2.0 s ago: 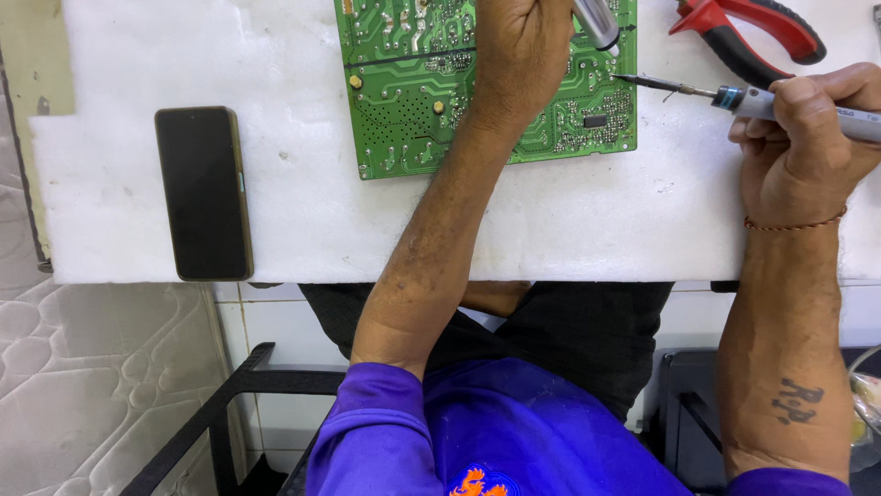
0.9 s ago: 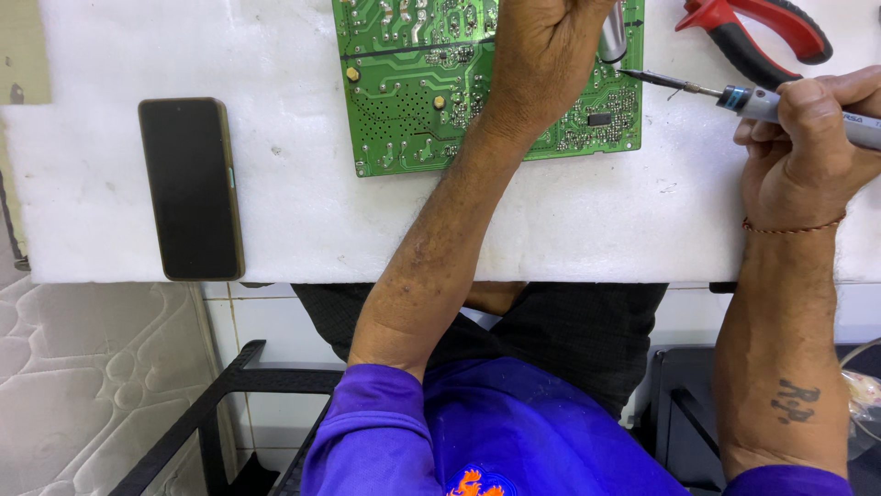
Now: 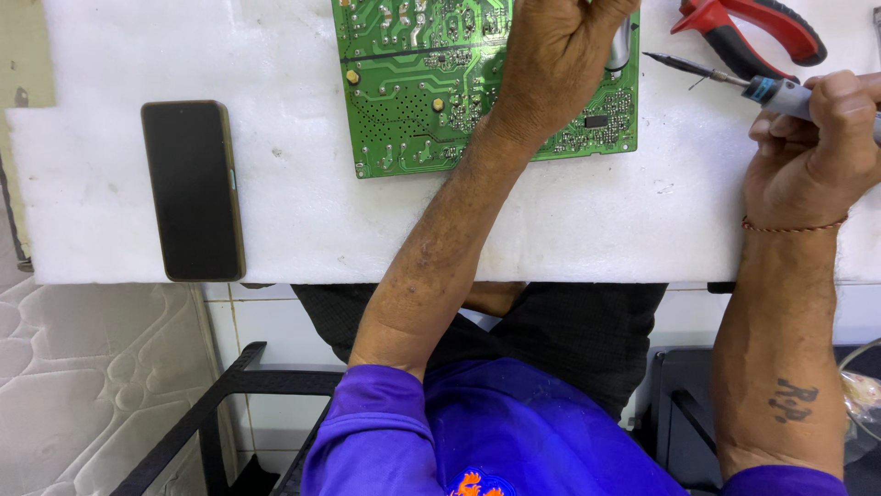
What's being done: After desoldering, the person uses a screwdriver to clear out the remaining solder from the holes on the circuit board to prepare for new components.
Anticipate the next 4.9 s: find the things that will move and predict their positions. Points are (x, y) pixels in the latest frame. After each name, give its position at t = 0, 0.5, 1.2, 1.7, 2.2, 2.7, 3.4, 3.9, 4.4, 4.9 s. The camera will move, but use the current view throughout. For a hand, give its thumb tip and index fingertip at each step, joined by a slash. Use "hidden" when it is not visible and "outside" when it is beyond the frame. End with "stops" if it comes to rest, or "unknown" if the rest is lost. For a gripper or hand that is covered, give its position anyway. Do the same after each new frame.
grey soldering iron: (787, 98) (764, 106) (750, 109) (755, 106) (756, 107) (753, 105) (759, 104) (757, 106) (760, 111) (750, 118)
silver and blue desoldering pump: (619, 39) (572, 6) stops
right hand: (824, 90)/(814, 105) (799, 91)/(797, 108) (783, 86)/(789, 111) (783, 85)/(789, 110) (784, 86)/(793, 110) (782, 84)/(791, 111) (788, 88)/(802, 113) (787, 88)/(802, 115) (791, 93)/(805, 114) (775, 101)/(786, 119)

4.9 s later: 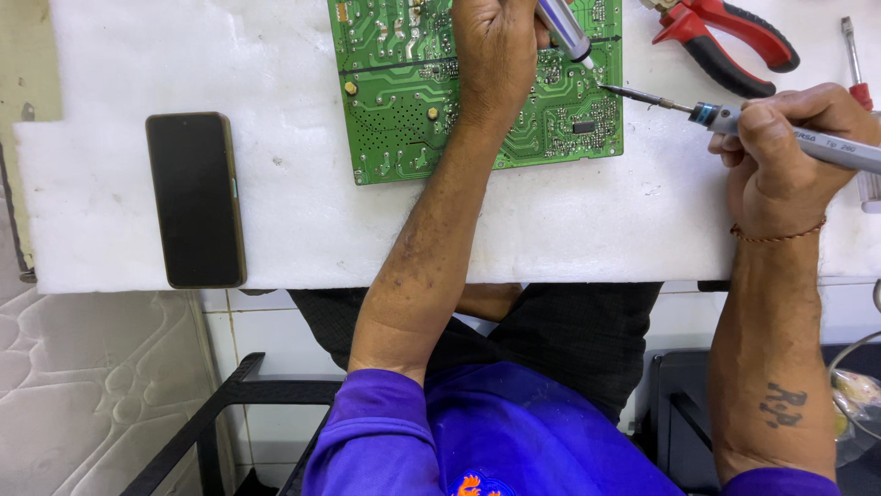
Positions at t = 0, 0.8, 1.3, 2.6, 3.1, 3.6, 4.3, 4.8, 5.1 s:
grey soldering iron: (730, 123) (717, 147) stops
left hand: outside/(552, 5) outside/(554, 8) outside/(552, 10) outside outside outside stops
right hand: (752, 106)/(763, 123) (734, 150)/(740, 145) (732, 150)/(736, 140) (732, 150)/(737, 144) (737, 149)/(741, 142) (735, 146)/(739, 141) stops

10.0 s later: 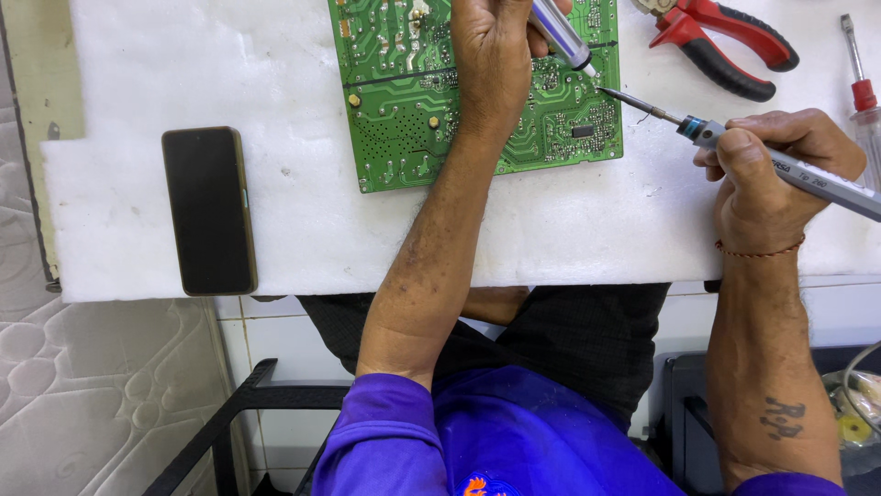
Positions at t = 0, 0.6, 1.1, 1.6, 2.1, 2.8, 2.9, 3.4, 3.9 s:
silver and blue desoldering pump: (552, 23) (550, 23) (549, 24) (549, 23) (549, 23) (549, 22) (549, 18) (511, 30) (538, 47)
left hand: outside outside outside outside outside outside outside outside outside/(539, 10)
right hand: (728, 127)/(740, 130) (733, 120)/(743, 131) (732, 122)/(743, 132) (728, 128)/(739, 136) (723, 135)/(737, 140) (741, 109)/(746, 131) stops

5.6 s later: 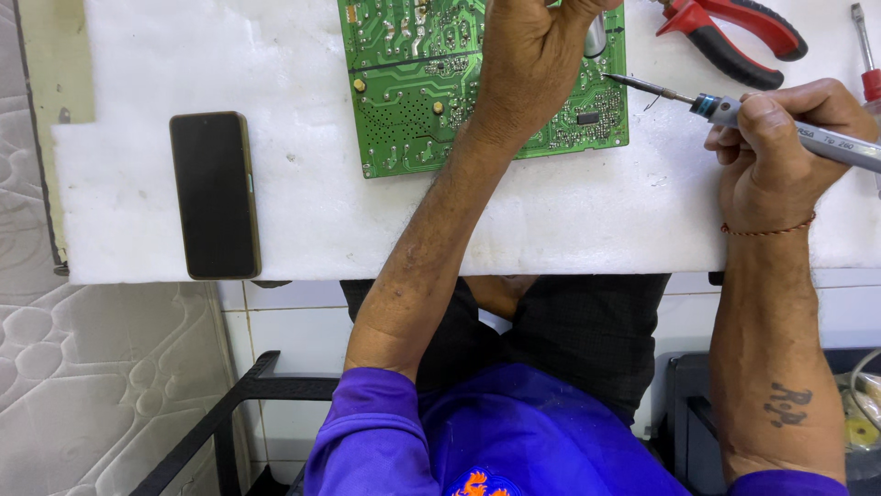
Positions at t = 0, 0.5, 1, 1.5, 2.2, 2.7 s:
silver and blue desoldering pump: hidden hidden (602, 40) (602, 43) (525, 10) (512, 3)
right hand: (749, 100)/(757, 121) (748, 102)/(757, 121) (750, 97)/(761, 118) (751, 96)/(761, 118) (759, 100)/(769, 119) (767, 92)/(774, 114)

